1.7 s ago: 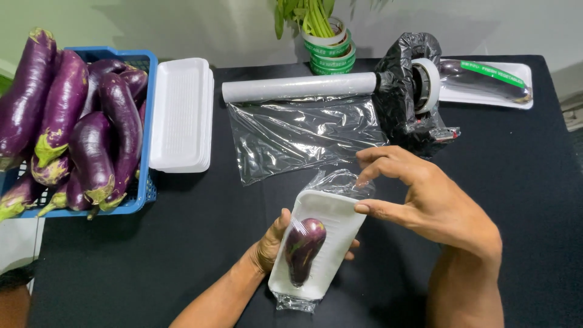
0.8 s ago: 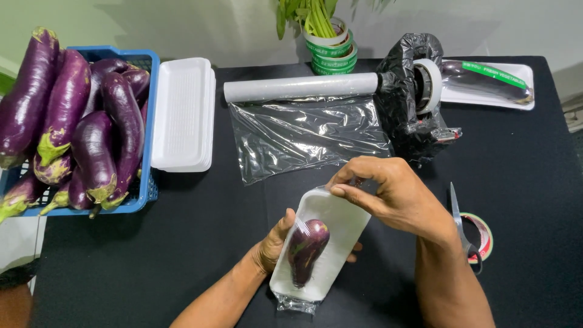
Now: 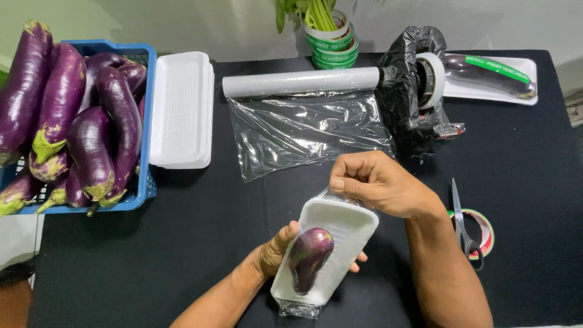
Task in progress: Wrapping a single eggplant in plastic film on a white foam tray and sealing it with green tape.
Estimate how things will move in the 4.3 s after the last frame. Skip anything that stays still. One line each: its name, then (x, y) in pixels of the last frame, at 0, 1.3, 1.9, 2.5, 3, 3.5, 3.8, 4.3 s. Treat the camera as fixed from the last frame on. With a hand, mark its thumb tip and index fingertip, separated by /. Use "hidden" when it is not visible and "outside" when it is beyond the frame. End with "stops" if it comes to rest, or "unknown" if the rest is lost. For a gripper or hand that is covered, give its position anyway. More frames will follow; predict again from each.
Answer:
film-wrapped white foam tray with a small eggplant: (322, 251) (292, 236) (293, 228) (258, 201) (291, 264) (310, 236) (305, 234) (303, 236)
left hand: (295, 225)/(362, 232) (260, 193)/(315, 199) (255, 180)/(315, 192) (190, 205)/(247, 155) (214, 192)/(299, 216) (288, 188)/(349, 193) (282, 185)/(346, 196) (282, 200)/(346, 191)
right hand: (330, 182)/(337, 196) (329, 172)/(289, 170) (337, 153)/(291, 202) (319, 208)/(303, 213) (340, 226)/(327, 235) (344, 166)/(331, 164) (326, 188)/(327, 170) (331, 170)/(327, 178)

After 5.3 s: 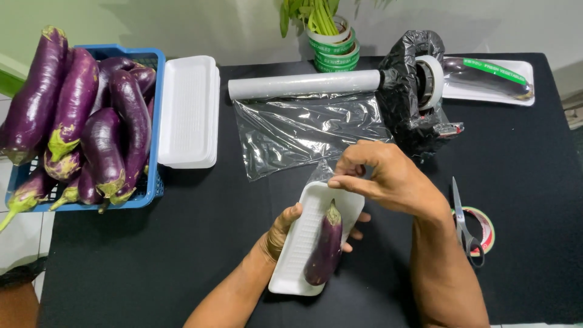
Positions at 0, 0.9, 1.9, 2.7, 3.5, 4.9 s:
film-wrapped white foam tray with a small eggplant: (316, 239) (319, 245) (310, 240) (295, 222) (312, 230) (316, 227)
left hand: (300, 204)/(356, 202) (304, 222)/(366, 215) (294, 220)/(351, 209) (269, 185)/(302, 152) (299, 187)/(330, 196) (301, 184)/(331, 194)
right hand: (330, 182)/(335, 181) (329, 164)/(339, 173) (310, 155)/(299, 173) (324, 158)/(311, 174) (456, 111)/(437, 119) (392, 186)/(391, 195)

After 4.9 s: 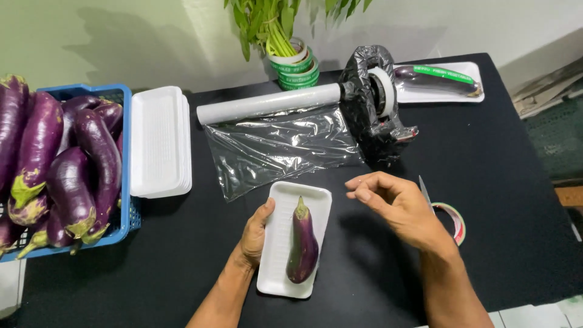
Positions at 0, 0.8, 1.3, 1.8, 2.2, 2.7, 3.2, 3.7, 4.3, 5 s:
film-wrapped white foam tray with a small eggplant: (294, 240) (297, 240) (285, 259) (285, 267) (283, 270) (297, 251) (294, 246) (294, 244) (298, 251) (317, 273)
left hand: (274, 200)/(306, 205) (278, 190)/(293, 192) (272, 201)/(289, 210) (279, 209)/(298, 229) (284, 212)/(302, 228) (265, 202)/(286, 203) (269, 197)/(287, 199) (269, 194)/(287, 199) (276, 200)/(290, 208) (302, 221)/(313, 241)
right hand: (359, 192)/(360, 200) (329, 195)/(341, 185) (324, 213)/(308, 223) (315, 245)/(325, 260) (294, 259)/(318, 260) (320, 235)/(311, 220) (426, 122)/(406, 123) (414, 129)/(411, 134) (411, 142)/(413, 154) (335, 223)/(345, 240)

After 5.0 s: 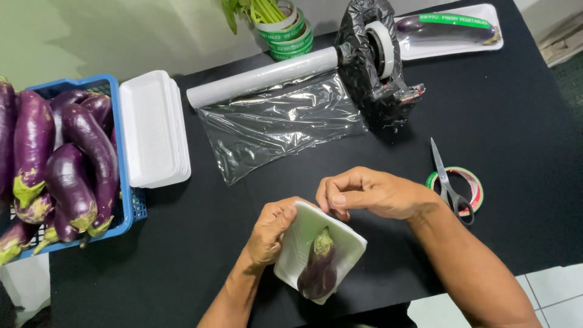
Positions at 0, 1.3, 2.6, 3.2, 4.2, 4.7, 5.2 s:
film-wrapped white foam tray with a small eggplant: (318, 251) (292, 231) (282, 172) (279, 177) (289, 189) (293, 197) (292, 193)
left hand: (299, 200)/(313, 219) (250, 174)/(267, 170) (226, 180)/(245, 173) (228, 187)/(251, 178) (276, 204)/(277, 186) (306, 210)/(310, 192) (298, 205)/(302, 185)
right hand: (330, 200)/(343, 217) (296, 195)/(281, 168) (354, 178)/(326, 141) (295, 171)/(299, 166) (304, 181)/(311, 181) (308, 177)/(308, 171) (443, 79)/(437, 68)

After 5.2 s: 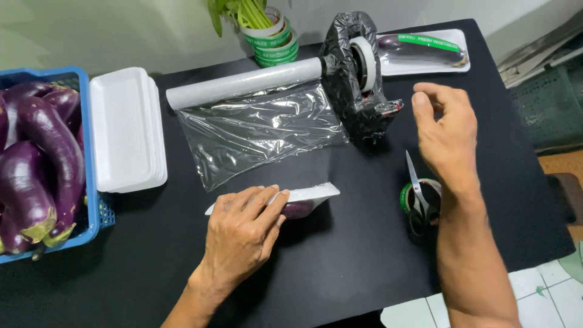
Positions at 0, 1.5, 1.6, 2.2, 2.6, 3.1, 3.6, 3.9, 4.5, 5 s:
film-wrapped white foam tray with a small eggplant: (275, 201) (275, 207) (278, 210) (279, 211) (281, 211) (285, 204) (287, 200) (285, 205) (292, 218) (298, 213)
left hand: (281, 213)/(286, 194) (268, 211)/(275, 201) (273, 220)/(280, 206) (277, 227)/(291, 213) (261, 227)/(287, 211) (279, 207)/(260, 183) (268, 202)/(262, 185) (246, 213)/(232, 194) (262, 234)/(226, 203) (259, 236)/(257, 225)
right hand: (421, 96)/(416, 86) (298, 208)/(320, 208) (295, 204)/(304, 205) (295, 213)/(304, 202) (324, 164)/(326, 166) (387, 83)/(384, 96) (387, 120)/(385, 126) (398, 129)/(401, 140) (245, 223)/(262, 218) (254, 220)/(268, 199)

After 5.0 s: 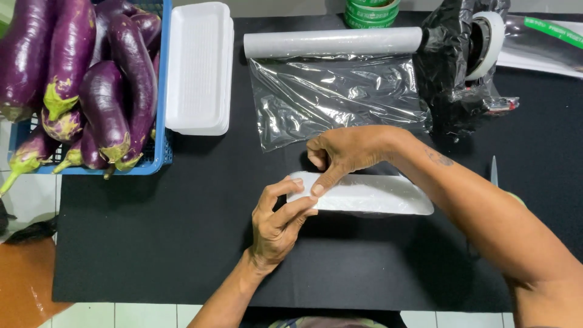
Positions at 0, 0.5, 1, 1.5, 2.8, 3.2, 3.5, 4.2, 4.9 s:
film-wrapped white foam tray with a small eggplant: (359, 195) (365, 192) (337, 206) (332, 201) (327, 197) (327, 196) (341, 203) (365, 172) (378, 199)
left hand: (314, 208)/(314, 198) (314, 198)/(320, 179) (379, 246)/(368, 192) (364, 238)/(367, 185) (356, 233)/(366, 188) (352, 229)/(363, 188) (367, 246)/(376, 184) (341, 193)/(361, 160) (370, 236)/(368, 195)
right hand: (312, 191)/(326, 173) (423, 219)/(411, 168) (536, 104)/(535, 88) (487, 116)/(487, 125) (372, 234)/(376, 232) (372, 223)/(379, 209) (394, 150)/(400, 150) (407, 188)/(383, 164) (374, 212)/(388, 218)

